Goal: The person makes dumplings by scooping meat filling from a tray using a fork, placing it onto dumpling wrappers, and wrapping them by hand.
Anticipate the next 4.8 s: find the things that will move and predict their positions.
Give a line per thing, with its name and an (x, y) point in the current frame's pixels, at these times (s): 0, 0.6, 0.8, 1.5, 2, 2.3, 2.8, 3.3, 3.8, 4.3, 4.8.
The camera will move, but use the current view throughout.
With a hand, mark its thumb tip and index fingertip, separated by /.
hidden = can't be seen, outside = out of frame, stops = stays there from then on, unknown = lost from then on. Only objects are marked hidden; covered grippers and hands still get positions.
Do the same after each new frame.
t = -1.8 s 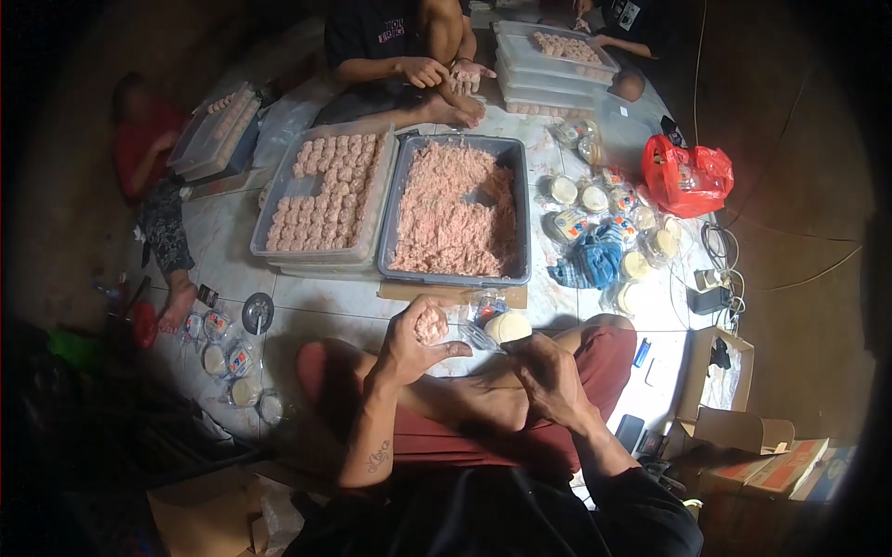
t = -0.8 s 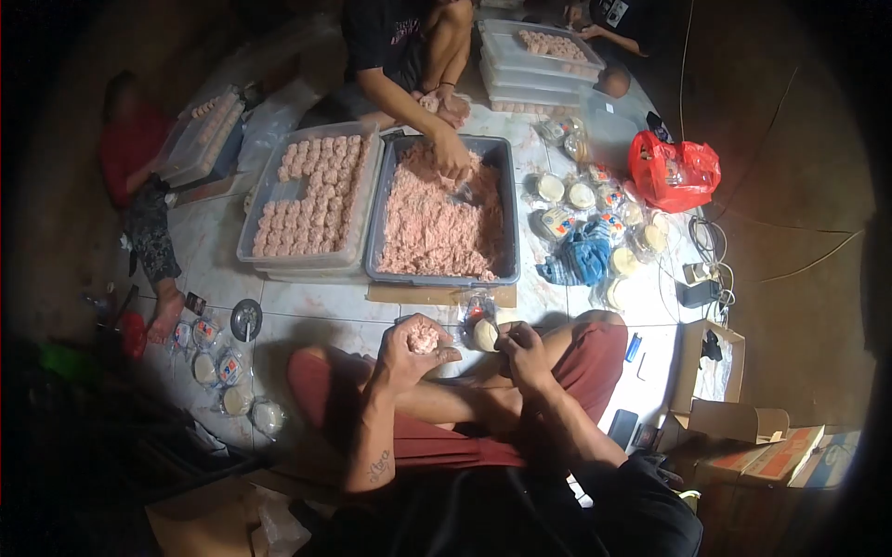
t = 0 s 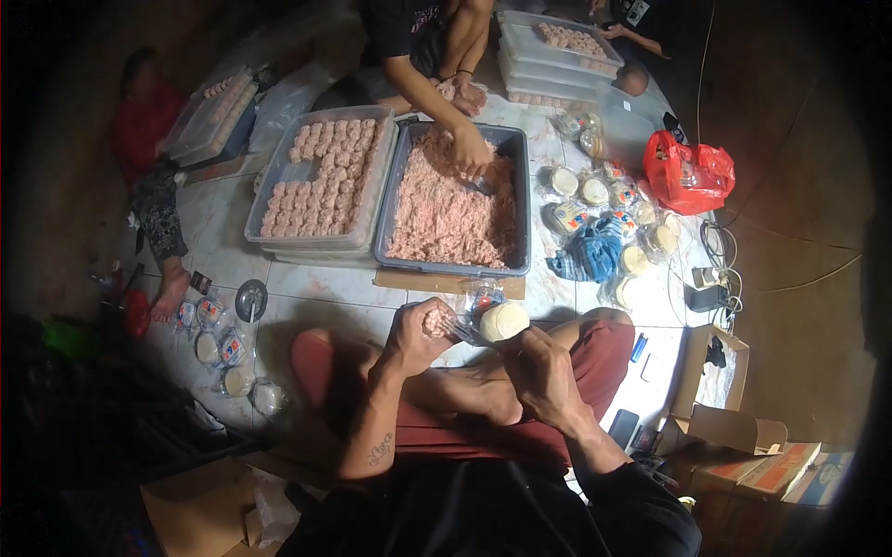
metal fork: (481, 341) (506, 290) (498, 317) (479, 333) (473, 339) (480, 337) (477, 334) (544, 285) (513, 260) (541, 264) (541, 264)
dumpling wrapper with meat filling: (438, 323) (437, 327) (435, 327) (443, 317) (438, 321) (436, 316) (445, 312) (383, 300) (391, 297) (397, 304) (397, 308)
left hand: (468, 336)/(452, 321) (471, 346)/(457, 319) (469, 342)/(452, 329) (471, 319)/(450, 315) (467, 333)/(449, 318) (471, 321)/(450, 314) (475, 321)/(456, 310) (423, 306)/(404, 300) (407, 303)/(405, 286) (306, 277)/(327, 269) (321, 261)/(339, 261)
right hand: (514, 355)/(510, 348) (506, 301)/(505, 301) (509, 332)/(509, 331) (510, 349)/(505, 342) (509, 359)/(504, 349) (508, 360)/(504, 349) (512, 349)/(510, 344) (550, 304)/(550, 300) (499, 269)/(494, 253) (401, 309)/(394, 299) (422, 314)/(408, 284)

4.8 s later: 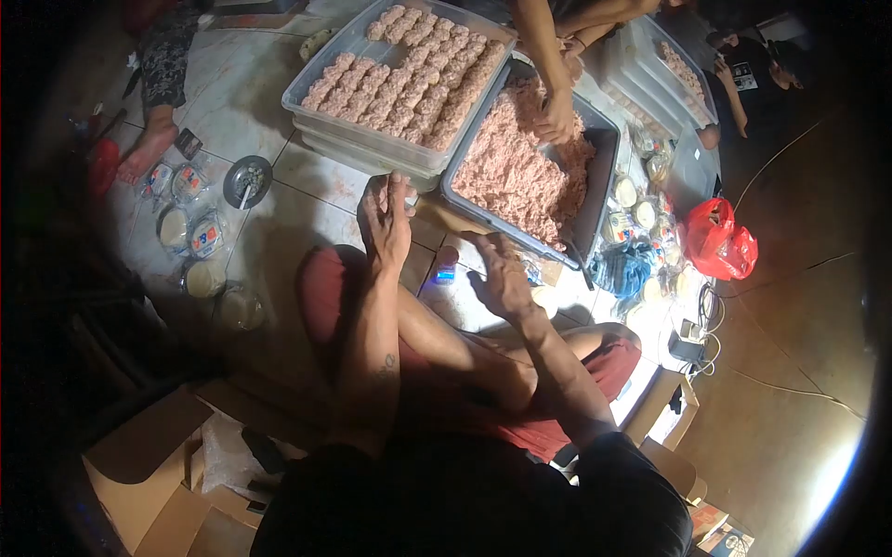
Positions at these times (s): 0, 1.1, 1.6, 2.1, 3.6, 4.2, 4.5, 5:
metal fork: (578, 260) (578, 260) (578, 260) (578, 260) (574, 220) (555, 206) (531, 198) (522, 198)
dumpling wrapper with meat filling: (447, 256) (450, 253) (431, 136) (379, 43) hidden hidden hidden hidden
left hand: (397, 173)/(408, 179) (415, 181)/(411, 187) (351, 185)/(358, 186) (351, 172)/(355, 177) (544, 323)/(547, 318) (542, 329)/(554, 316) (547, 327)/(548, 316) (508, 240)/(506, 249)
right hand: (474, 272)/(470, 235) (449, 271)/(453, 244) (431, 151)/(424, 131) (376, 49)/(377, 48) (597, 235)/(599, 229) (575, 216)/(583, 208) (549, 200)/(551, 194) (539, 191)/(543, 190)

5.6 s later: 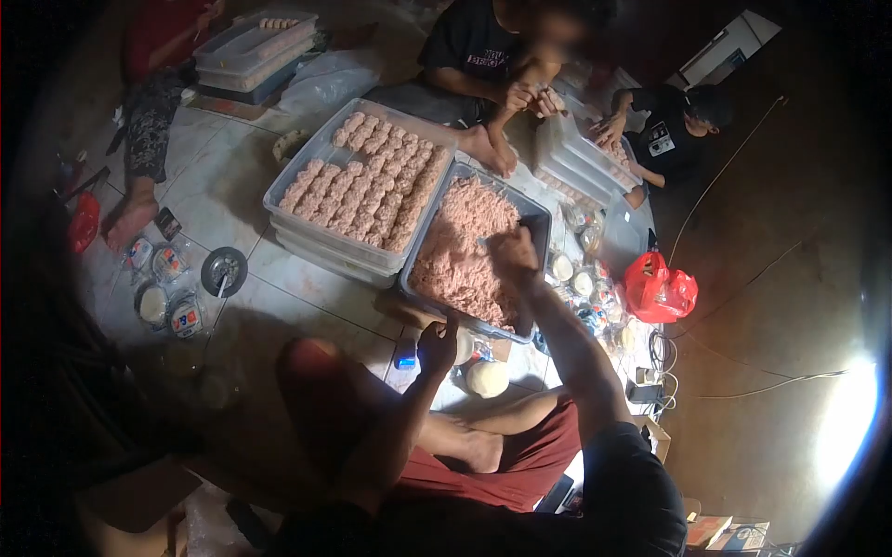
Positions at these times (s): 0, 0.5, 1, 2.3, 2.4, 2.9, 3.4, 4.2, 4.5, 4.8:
metal fork: (488, 244) (497, 298) (546, 348) (504, 301) (527, 311) (561, 313) (560, 327) (553, 329) (564, 327) (521, 366)
dumpling wrapper with meat filling: (461, 345) (461, 347) (497, 333) (429, 347) (436, 346) (459, 361) (463, 361) (451, 361) (451, 360) (465, 359)
left hand: (456, 314)/(447, 327) (464, 319)/(461, 337) (459, 297)/(508, 310) (399, 314)/(433, 327) (407, 312)/(446, 325) (432, 322)/(475, 338) (438, 321)/(480, 340) (429, 325)/(462, 339) (429, 324)/(466, 335) (433, 320)/(486, 332)
right hand: (492, 252)/(492, 251) (500, 292)/(503, 294) (550, 348)/(549, 344) (510, 299)/(512, 304) (533, 313)/(529, 312) (560, 328)/(559, 320) (562, 340)/(560, 331) (560, 340)/(554, 333) (569, 343)/(567, 334) (539, 376)/(535, 368)

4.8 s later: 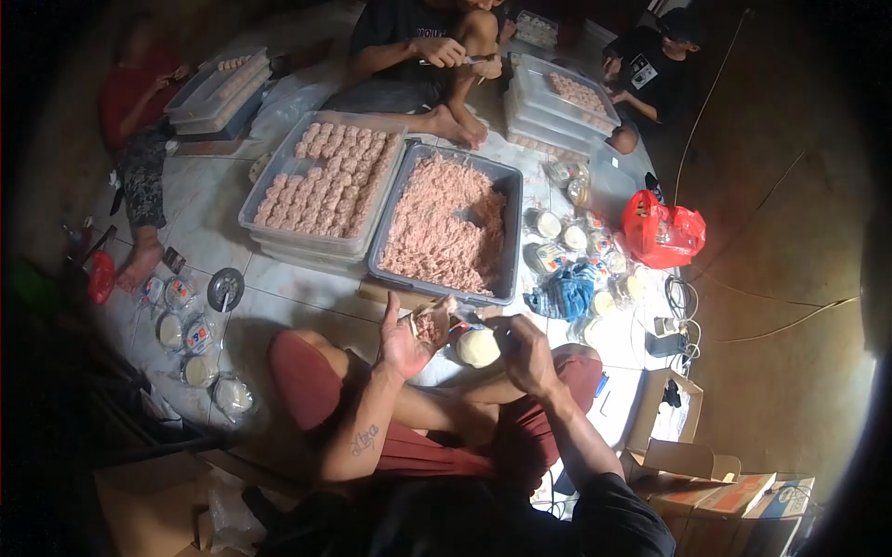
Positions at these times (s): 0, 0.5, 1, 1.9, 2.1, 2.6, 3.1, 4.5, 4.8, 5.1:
metal fork: (475, 324) (467, 329) (464, 331) (457, 358) (458, 355) (466, 355) (464, 362) (493, 333) (480, 358) (493, 351)
dumpling wrapper with meat filling: (429, 327) (429, 330) (422, 318) (428, 342) (429, 351) (430, 351) (426, 345) (449, 337) (453, 338) (438, 326)
left hand: (390, 293)/(448, 298) (390, 293)/(452, 306) (376, 292)/(433, 284) (382, 308)/(435, 311) (390, 307)/(448, 316) (389, 311)/(447, 317) (389, 312)/(438, 319) (470, 347)/(470, 329) (484, 353)/(461, 331) (480, 351)/(459, 323)
right hand: (503, 334)/(497, 325) (492, 351)/(471, 334) (496, 345)/(487, 333) (483, 382)/(469, 368) (494, 379)/(477, 359) (491, 375)/(473, 358) (488, 383)/(475, 368) (499, 344)/(492, 344) (489, 367)/(480, 356) (501, 361)/(493, 354)

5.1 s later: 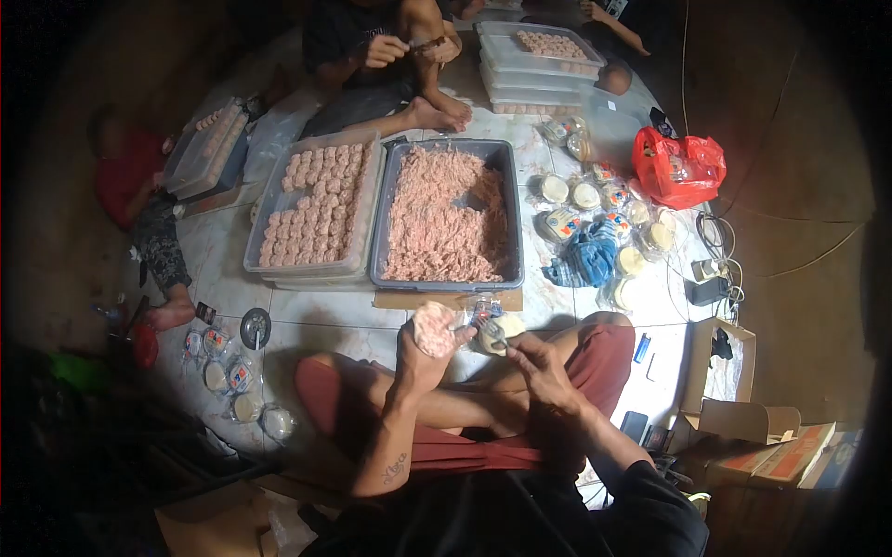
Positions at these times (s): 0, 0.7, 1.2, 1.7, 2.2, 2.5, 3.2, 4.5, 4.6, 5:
metal fork: (500, 343) (488, 336) (485, 352) (500, 350) (473, 363) (478, 348) (474, 357) (493, 342) (463, 363) (500, 338)
dumpling wrapper with meat filling: (433, 329) (428, 327) (429, 333) (434, 333) (431, 339) (427, 327) (435, 340) (426, 352) (443, 348) (423, 345)
left hand: (481, 347)/(456, 321) (475, 338)/(446, 327) (475, 343)/(449, 319) (472, 349)/(450, 320) (474, 356)/(449, 331) (471, 348)/(445, 329) (466, 346)/(443, 339) (466, 358)/(449, 347) (467, 360)/(451, 348) (455, 354)/(440, 337)
right hand: (510, 351)/(501, 345) (503, 353)/(496, 346) (492, 374)/(479, 373) (510, 364)/(500, 358) (481, 375)/(472, 370) (504, 361)/(492, 349) (507, 372)/(506, 362) (506, 364)/(507, 358) (499, 370)/(499, 364) (510, 347)/(514, 345)

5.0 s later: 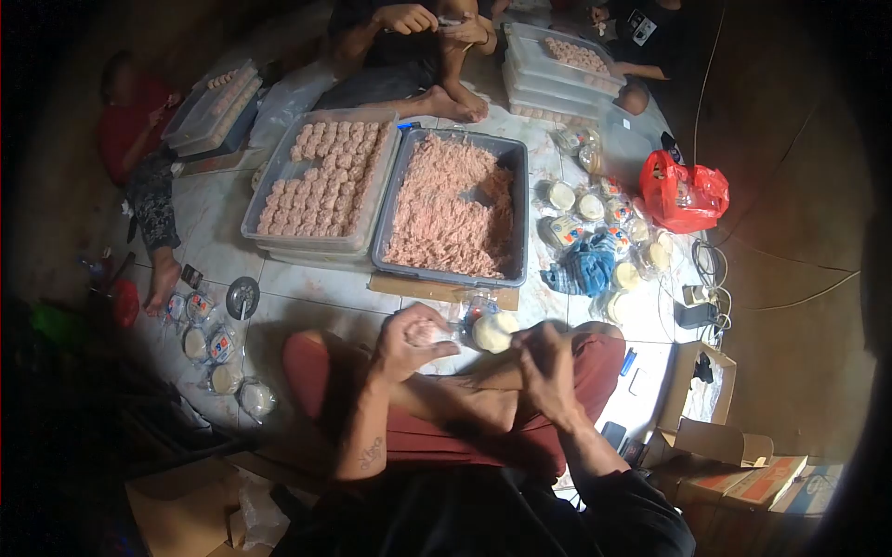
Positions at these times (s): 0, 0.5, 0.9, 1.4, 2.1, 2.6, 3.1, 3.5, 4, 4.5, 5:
metal fork: (506, 334) (487, 264) (443, 263) (461, 314) (454, 322) (475, 319) (488, 320) (452, 328) (466, 335) (472, 316) (502, 273)
dumpling wrapper with meat filling: (425, 333) (416, 317) (404, 312) (402, 302) (417, 312) (416, 308) (413, 322) (428, 316) (413, 309) (414, 310) (396, 304)
left hand: (457, 345)/(443, 326) (445, 330)/(424, 321) (440, 318)/(420, 303) (431, 303)/(412, 292) (446, 319)/(432, 299) (451, 326)/(430, 306) (448, 330)/(430, 313) (453, 326)/(434, 310) (444, 314)/(420, 303) (445, 312)/(421, 300) (431, 315)/(409, 302)
right hand: (514, 344)/(519, 342) (489, 253)/(490, 253) (462, 270)/(459, 267) (490, 327)/(485, 311) (481, 333)/(478, 328) (494, 339)/(492, 335) (499, 339)/(497, 329) (483, 344)/(481, 338) (492, 355)/(488, 345) (499, 343)/(499, 337) (513, 279)/(511, 275)

